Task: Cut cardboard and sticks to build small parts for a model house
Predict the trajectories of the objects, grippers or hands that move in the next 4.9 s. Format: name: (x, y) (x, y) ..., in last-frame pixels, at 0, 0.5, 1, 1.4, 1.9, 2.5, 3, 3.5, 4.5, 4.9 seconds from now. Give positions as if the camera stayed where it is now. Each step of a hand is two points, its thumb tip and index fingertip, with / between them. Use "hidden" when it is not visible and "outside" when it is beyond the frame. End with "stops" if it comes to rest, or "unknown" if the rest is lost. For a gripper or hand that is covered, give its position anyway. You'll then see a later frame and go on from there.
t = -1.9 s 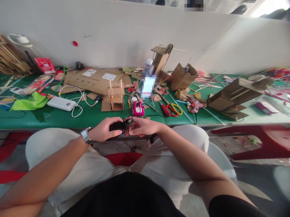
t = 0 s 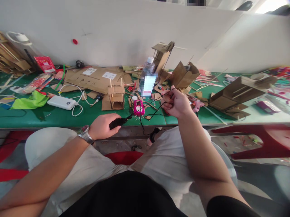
spool of black cord: (116, 124) (113, 116) (108, 123) (108, 124) (108, 128) (114, 133) stops
left hand: (119, 126)/(121, 120) (117, 119)/(117, 113) (112, 116)/(114, 118) (116, 119)/(115, 121) (115, 119)/(117, 123) (122, 124)/(122, 128) (121, 123)/(121, 129) (123, 127)/(122, 132) (123, 125)/(123, 130) (122, 125)/(123, 128)
right hand: (172, 81)/(164, 94) (186, 76)/(179, 93) (193, 74)/(187, 90) (193, 79)/(190, 87) (167, 94)/(167, 87) (125, 121)/(127, 121) (134, 120)/(134, 120) (144, 112)/(143, 112) (126, 120)/(129, 112) (128, 120)/(126, 112)

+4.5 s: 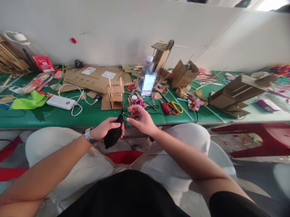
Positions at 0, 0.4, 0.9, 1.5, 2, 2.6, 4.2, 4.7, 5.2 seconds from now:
spool of black cord: (114, 134) (114, 134) (114, 139) (111, 141) (111, 133) (107, 128) (87, 109) (45, 97) (81, 107)
left hand: (122, 125)/(122, 129) (121, 125)/(122, 127) (122, 134)/(123, 137) (126, 134)/(124, 138) (119, 122)/(120, 127) (109, 113)/(117, 116) (72, 95)/(83, 98) (7, 90)/(32, 87) (75, 90)/(83, 95)
right hand: (126, 119)/(128, 111) (128, 119)/(126, 111) (124, 123)/(125, 122) (130, 123)/(131, 123) (144, 119)/(146, 120) (146, 121)/(150, 120) (252, 84)/(235, 90) outside/(256, 95) unknown

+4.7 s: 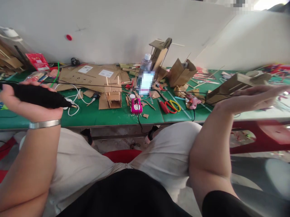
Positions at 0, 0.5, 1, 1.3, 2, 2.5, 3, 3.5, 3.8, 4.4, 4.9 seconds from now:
spool of black cord: (39, 96) (77, 107) (83, 110) (88, 112) (88, 113) (86, 113) (87, 114) (88, 113) (90, 118) (99, 123) (103, 125)
red and yellow scissors: (171, 105) (171, 105) (171, 105) (171, 105) (176, 103) (196, 82) (171, 93) (154, 110) (125, 132) (122, 129) (123, 128)
left hand: outside/(25, 86) (71, 89)/(79, 93) (81, 95)/(88, 99) (86, 97)/(92, 101) (88, 98)/(93, 102) (85, 98)/(92, 102) (87, 98)/(93, 103) (89, 98)/(94, 103) (92, 101)/(97, 106) (106, 109)/(108, 116) (110, 111)/(112, 118)

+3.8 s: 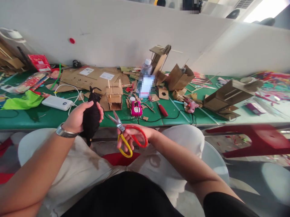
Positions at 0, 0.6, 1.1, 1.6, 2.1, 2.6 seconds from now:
spool of black cord: (91, 119) (100, 125) (103, 126) (103, 126) (95, 117) (96, 118)
red and yellow scissors: (126, 134) (122, 131) (124, 130) (124, 131) (129, 127) (170, 105)
left hand: (94, 103)/(99, 108) (107, 111)/(109, 118) (111, 114)/(112, 120) (110, 112)/(111, 119) (98, 103)/(103, 104) (97, 102)/(104, 106)
right hand: (127, 129)/(121, 134) (117, 126)/(116, 131) (116, 127)/(115, 131) (116, 127)/(117, 131) (120, 132)/(124, 128) (166, 105)/(165, 100)

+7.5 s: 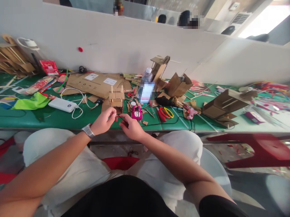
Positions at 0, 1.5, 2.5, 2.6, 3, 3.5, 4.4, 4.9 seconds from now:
red and yellow scissors: (166, 112) (166, 112) (166, 112) (166, 112) (166, 112) (166, 112) (168, 106) (165, 105)
cut length of black cord: (145, 112) (145, 112) (155, 117) (155, 116) (154, 115) (154, 121) stops
left hand: (117, 114)/(115, 116) (123, 120)/(120, 120) (84, 104)/(84, 97) (84, 104)/(84, 97) (91, 101)/(86, 99) (84, 96)/(85, 92) (84, 96)/(87, 96) (78, 90)/(82, 88)
right hand: (120, 125)/(118, 117) (121, 126)/(120, 121) (121, 127)/(120, 127) (122, 126)/(121, 127) (158, 101)/(158, 105) (166, 115)/(166, 109) (164, 109)/(163, 105) (161, 104)/(161, 100)

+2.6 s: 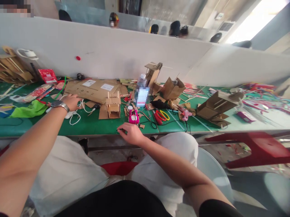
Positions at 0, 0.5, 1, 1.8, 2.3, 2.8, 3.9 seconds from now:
red and yellow scissors: (161, 115) (161, 115) (162, 115) (163, 109) (159, 108) hidden (122, 141)
small cardboard piece: hidden hidden hidden hidden (81, 94) (89, 100) (114, 121)
left hand: (82, 109)/(82, 102) (89, 107)/(84, 105) (82, 102)/(83, 97) (82, 102)/(85, 101) (76, 97)/(80, 94) (89, 98)/(87, 96) (117, 123)/(116, 120)
right hand: (119, 130)/(118, 131) (153, 104)/(153, 108) (162, 117)/(162, 112) (160, 112)/(159, 108) (155, 107)/(156, 104) unknown

